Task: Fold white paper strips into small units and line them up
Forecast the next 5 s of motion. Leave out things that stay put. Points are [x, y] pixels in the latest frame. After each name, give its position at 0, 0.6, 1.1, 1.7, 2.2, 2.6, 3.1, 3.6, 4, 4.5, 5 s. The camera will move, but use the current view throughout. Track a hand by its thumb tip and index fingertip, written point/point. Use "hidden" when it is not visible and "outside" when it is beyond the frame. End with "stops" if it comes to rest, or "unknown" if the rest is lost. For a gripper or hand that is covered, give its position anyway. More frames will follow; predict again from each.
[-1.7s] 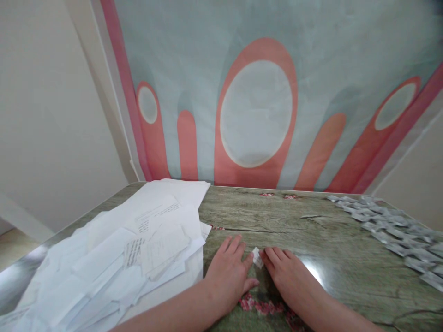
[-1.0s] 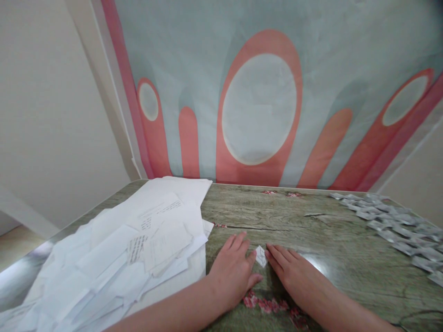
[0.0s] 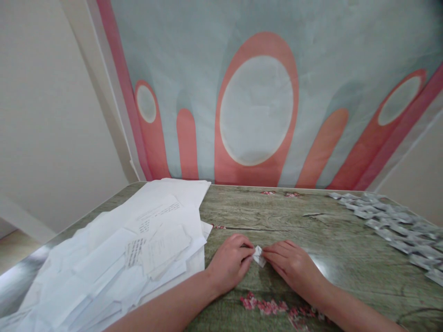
small folded white paper piece: [259, 255] [258, 257] [262, 246] [260, 254] [263, 255] [262, 254] [259, 254] stops
left hand: [253, 257]/[259, 257] [253, 256]/[260, 259] [261, 265]/[257, 254] [257, 261]/[260, 257] [260, 258]/[261, 258] [257, 260]/[258, 260] [255, 260]/[256, 261] [256, 255]/[254, 257] [255, 254]/[250, 255] [255, 254]/[252, 252] [255, 254]/[256, 249]
right hand: [270, 258]/[262, 258] [272, 267]/[259, 260] [272, 250]/[264, 242] [266, 264]/[259, 250] [268, 260]/[264, 263] [273, 257]/[269, 262] [270, 260]/[265, 264] [268, 253]/[267, 261] [267, 253]/[271, 258] stops

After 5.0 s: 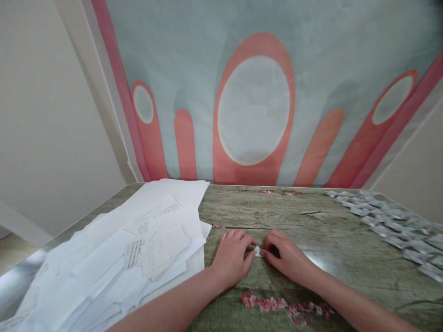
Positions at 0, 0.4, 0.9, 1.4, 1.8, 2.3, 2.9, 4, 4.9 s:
left hand: [254, 253]/[255, 248] [256, 256]/[257, 254] [256, 255]/[256, 257] [256, 257]/[257, 256] [257, 266]/[257, 263] [257, 266]/[259, 262] [256, 269]/[259, 263] [253, 265]/[251, 264] [251, 267]/[254, 258]
right hand: [265, 251]/[268, 254] [265, 251]/[268, 254] [269, 259]/[261, 259] [270, 269]/[260, 260] [269, 263]/[260, 262] [275, 266]/[264, 264] [274, 259]/[261, 260] [276, 267]/[253, 254] [270, 262]/[254, 255]

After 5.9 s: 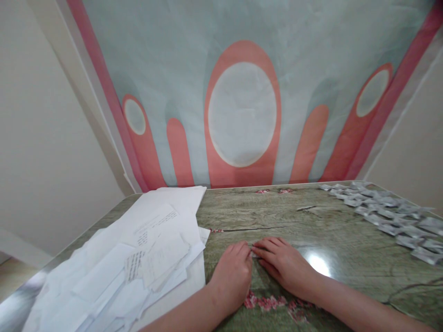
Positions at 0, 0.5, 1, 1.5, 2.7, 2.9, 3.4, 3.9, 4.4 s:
small folded white paper piece: [253, 254] [253, 253] [255, 253] [256, 255] [260, 257] [261, 256] [259, 247] [257, 250] [258, 255]
left hand: [249, 266]/[254, 258] [248, 267]/[253, 260] [254, 264]/[256, 260] [253, 260]/[256, 261] [256, 259]/[255, 265] [256, 259]/[254, 265] [255, 252]/[255, 260] [253, 250]/[257, 257] [259, 259]/[264, 252]
right hand: [263, 262]/[251, 253] [262, 259]/[254, 255] [263, 256]/[255, 255] [263, 256]/[259, 259] [264, 251]/[268, 260] [265, 249]/[268, 259] [264, 251]/[267, 259] [264, 253]/[265, 260] [263, 253]/[262, 257]

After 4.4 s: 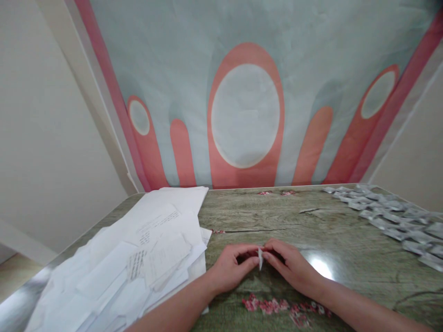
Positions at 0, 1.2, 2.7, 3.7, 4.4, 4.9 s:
small folded white paper piece: [260, 257] [259, 257] [257, 264] [264, 265] [255, 250] [256, 255]
left hand: [261, 261]/[266, 254] [259, 258]/[264, 251] [254, 259]/[263, 256] [255, 256]/[259, 263] [258, 259]/[254, 250] [254, 262]/[254, 255]
right hand: [265, 255]/[264, 259] [265, 257]/[263, 255] [268, 259]/[259, 260] [266, 277]/[267, 269] [266, 261]/[254, 261] [269, 265]/[256, 265]

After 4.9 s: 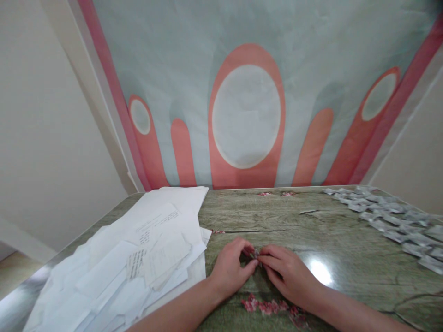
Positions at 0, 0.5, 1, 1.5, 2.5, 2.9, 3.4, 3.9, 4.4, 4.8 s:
left hand: [254, 263]/[254, 255] [254, 265]/[259, 260] [257, 264]/[264, 263] [257, 272]/[261, 271] [257, 275]/[262, 269] [261, 268]/[260, 267] [258, 258]/[259, 259] [257, 256]/[255, 255] stops
right hand: [269, 266]/[256, 265] [268, 263]/[265, 265] [268, 260]/[261, 261] [271, 267]/[264, 266] [273, 265]/[264, 265] [267, 265]/[265, 267] [266, 255]/[263, 261] [264, 255]/[265, 260] stops

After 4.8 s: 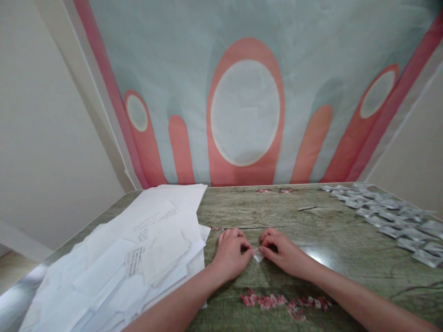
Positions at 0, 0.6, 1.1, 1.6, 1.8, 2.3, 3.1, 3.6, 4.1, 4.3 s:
left hand: [254, 252]/[253, 252] [255, 252]/[250, 251] [256, 254]/[254, 247] [253, 262]/[258, 257] [254, 263]/[258, 255] [254, 263]/[258, 255] [254, 259]/[256, 254] [254, 259]/[256, 260] [256, 262]/[256, 257] [260, 265]/[257, 254]
right hand: [262, 249]/[266, 255] [264, 250]/[265, 253] [265, 251]/[258, 249] [264, 251]/[261, 249] [267, 254]/[259, 253] [271, 264]/[261, 258] [264, 256]/[260, 257] [265, 256]/[256, 257] [267, 261]/[261, 259] [265, 255]/[259, 251]

